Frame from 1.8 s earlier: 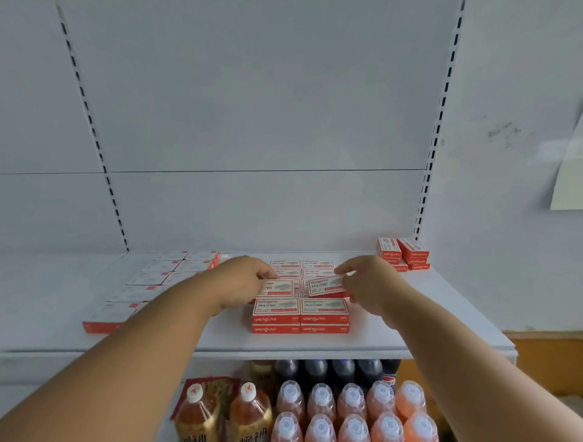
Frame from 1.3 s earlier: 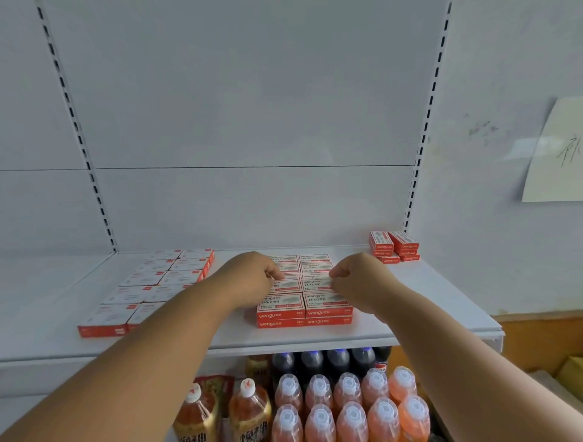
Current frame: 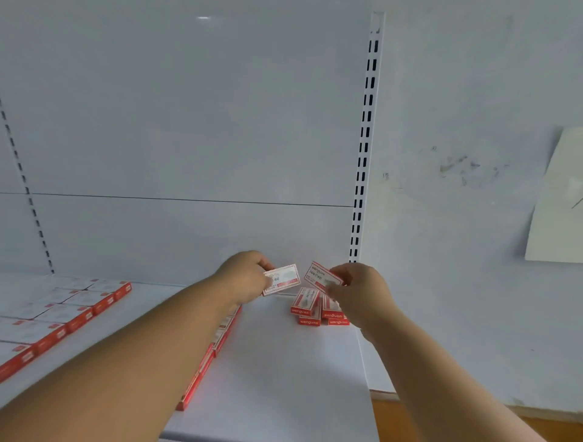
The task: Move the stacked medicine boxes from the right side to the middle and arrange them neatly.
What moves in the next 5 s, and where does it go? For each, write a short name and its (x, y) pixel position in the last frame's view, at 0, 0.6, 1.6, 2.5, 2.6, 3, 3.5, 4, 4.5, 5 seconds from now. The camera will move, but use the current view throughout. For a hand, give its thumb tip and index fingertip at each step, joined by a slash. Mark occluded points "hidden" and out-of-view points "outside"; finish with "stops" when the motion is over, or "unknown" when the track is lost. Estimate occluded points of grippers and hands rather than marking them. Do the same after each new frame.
red and white small box: (281, 279) (148, 314) hidden hidden hidden (150, 325) stops
red and white small box: (323, 278) (206, 320) (209, 329) stops
red and white small box: (305, 301) (305, 301) (305, 301) (270, 265) (248, 257) (167, 282) (166, 310) stops
red and white small box: (332, 307) (332, 307) hidden (310, 279) (291, 280) (205, 289) (205, 310) stops
red and white small box: (310, 318) (310, 318) (310, 318) (310, 318) (310, 318) (310, 318) (310, 318) (310, 314) (310, 311) (289, 288)
red and white small box: (338, 320) (338, 320) (338, 320) (338, 320) (338, 320) (338, 320) (338, 320) (338, 320) (329, 307) (319, 292)
left hand: (265, 282)/(275, 276) (144, 303)/(156, 299) (237, 289)/(247, 291) (269, 266)/(260, 251) (254, 260)/(243, 239) (174, 277)/(173, 272) (162, 303)/(164, 309) (171, 296)/(172, 296) (306, 321)/(305, 287) (301, 311)/(291, 274)
right hand: (332, 286)/(326, 279) (221, 314)/(212, 311) (297, 297)/(290, 296) (323, 288)/(310, 282) (305, 289)/(291, 284) (221, 291)/(223, 286) (228, 300)/(227, 294) (230, 302)/(239, 294) (326, 313)/(331, 303) (320, 306)/(329, 279)

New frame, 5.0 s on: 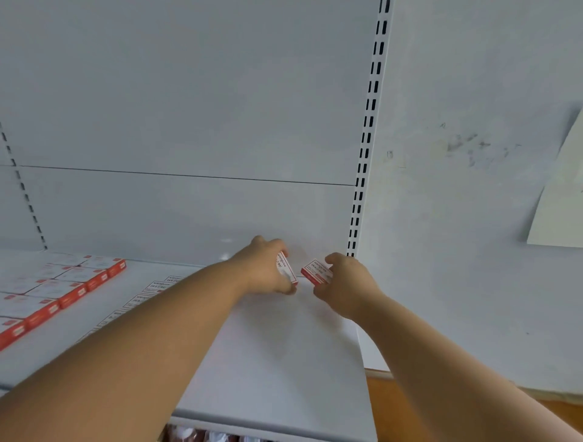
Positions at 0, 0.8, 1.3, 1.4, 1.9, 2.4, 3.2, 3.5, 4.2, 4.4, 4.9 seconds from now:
red and white small box: (286, 268) (165, 270) (179, 274) stops
red and white small box: (317, 272) (209, 273) (199, 278) stops
left hand: (298, 291)/(289, 254) (158, 262)/(163, 261) (175, 266)/(177, 275) (171, 262)/(179, 269) (180, 270)/(198, 263) (125, 288)/(144, 274) (96, 357)/(113, 320) (103, 354)/(121, 312) (96, 354)/(114, 313) (97, 348)/(119, 307) (99, 353)/(110, 318)
right hand: (317, 287)/(327, 260) (225, 265)/(232, 259) (221, 277)/(220, 272) (220, 268)/(221, 268) (211, 258)/(203, 265) (176, 290)/(194, 293) (138, 367)/(172, 341) (142, 362)/(176, 333) (157, 354)/(171, 336) (161, 359)/(175, 333) (160, 363)/(176, 346)

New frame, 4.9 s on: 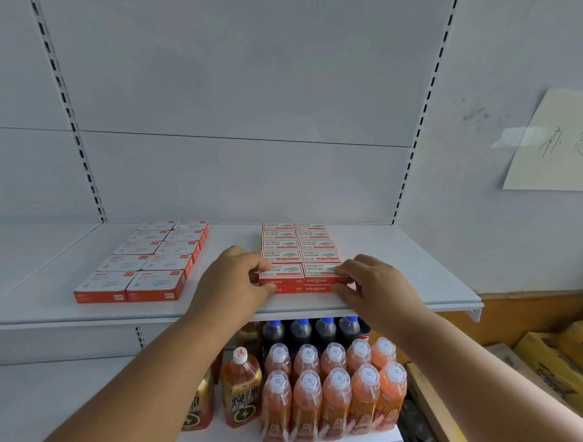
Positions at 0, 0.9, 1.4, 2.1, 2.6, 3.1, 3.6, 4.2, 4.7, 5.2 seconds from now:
left hand: (278, 282)/(270, 258) (310, 283)/(310, 251) (305, 280)/(308, 260) (269, 248)/(260, 269) (268, 246)/(257, 268) (268, 244)/(257, 269) (268, 238)/(259, 258) (268, 223)/(257, 240) (263, 216)/(253, 232) (265, 219)/(257, 235)
right hand: (335, 280)/(333, 270) (320, 284)/(317, 264) (314, 283)/(310, 275) (331, 248)/(347, 269) (332, 242)/(342, 269) (331, 241)/(342, 269) (326, 237)/(336, 259) (326, 225)/(338, 249) (322, 216)/(333, 239) (319, 221)/(331, 236)

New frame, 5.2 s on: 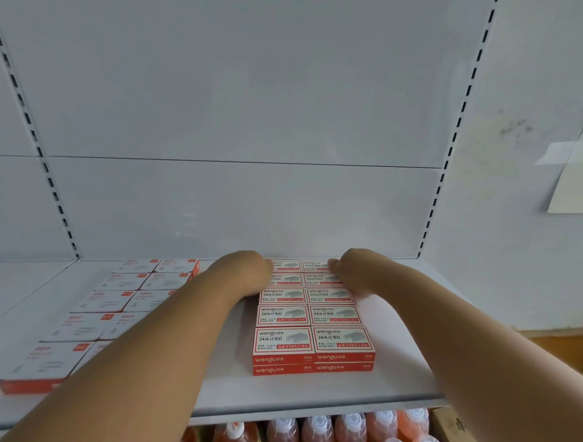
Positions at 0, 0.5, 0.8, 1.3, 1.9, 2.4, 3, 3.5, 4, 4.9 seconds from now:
left hand: (266, 258)/(256, 275) (288, 257)/(293, 259) (290, 257)/(295, 261) (323, 340)/(323, 279) (320, 356)/(318, 289) (279, 367)/(272, 308) (275, 355)/(281, 326) (267, 327)/(253, 325) (262, 321)/(254, 338) (262, 278)/(249, 298)
right hand: (332, 258)/(346, 277) (314, 260)/(311, 268) (313, 259)/(311, 269) (323, 321)/(313, 273) (323, 371)/(309, 295) (354, 354)/(356, 316) (354, 356)/(352, 333) (366, 316)/(381, 329) (365, 322)/(365, 312) (347, 282)/(363, 320)

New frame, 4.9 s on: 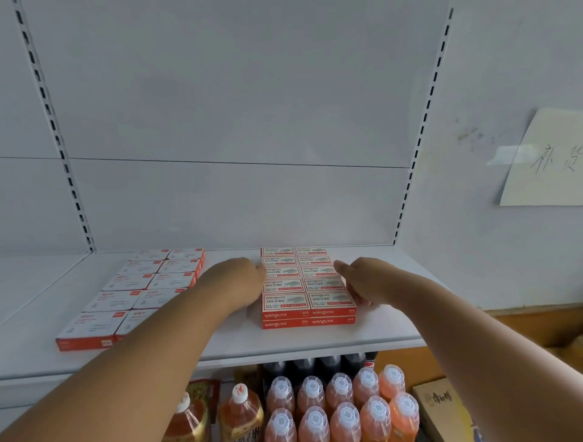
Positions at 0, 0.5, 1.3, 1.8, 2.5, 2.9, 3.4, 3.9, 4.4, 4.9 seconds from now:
left hand: (264, 259)/(252, 277) (268, 263)/(261, 281) (261, 251)/(258, 266) (264, 247)/(258, 260) (286, 246)/(292, 245) (287, 246)/(292, 245) (287, 253)/(287, 244) (262, 220)/(263, 231) (266, 225)/(277, 237) (263, 232)/(288, 253)
right hand: (334, 260)/(348, 292) (328, 262)/(338, 280) (323, 248)/(335, 271) (321, 245)/(330, 259) (301, 245)/(299, 252) (304, 245)/(300, 253) (330, 248)/(325, 245) (341, 212)/(329, 227) (329, 220)/(318, 230) (336, 228)/(316, 254)

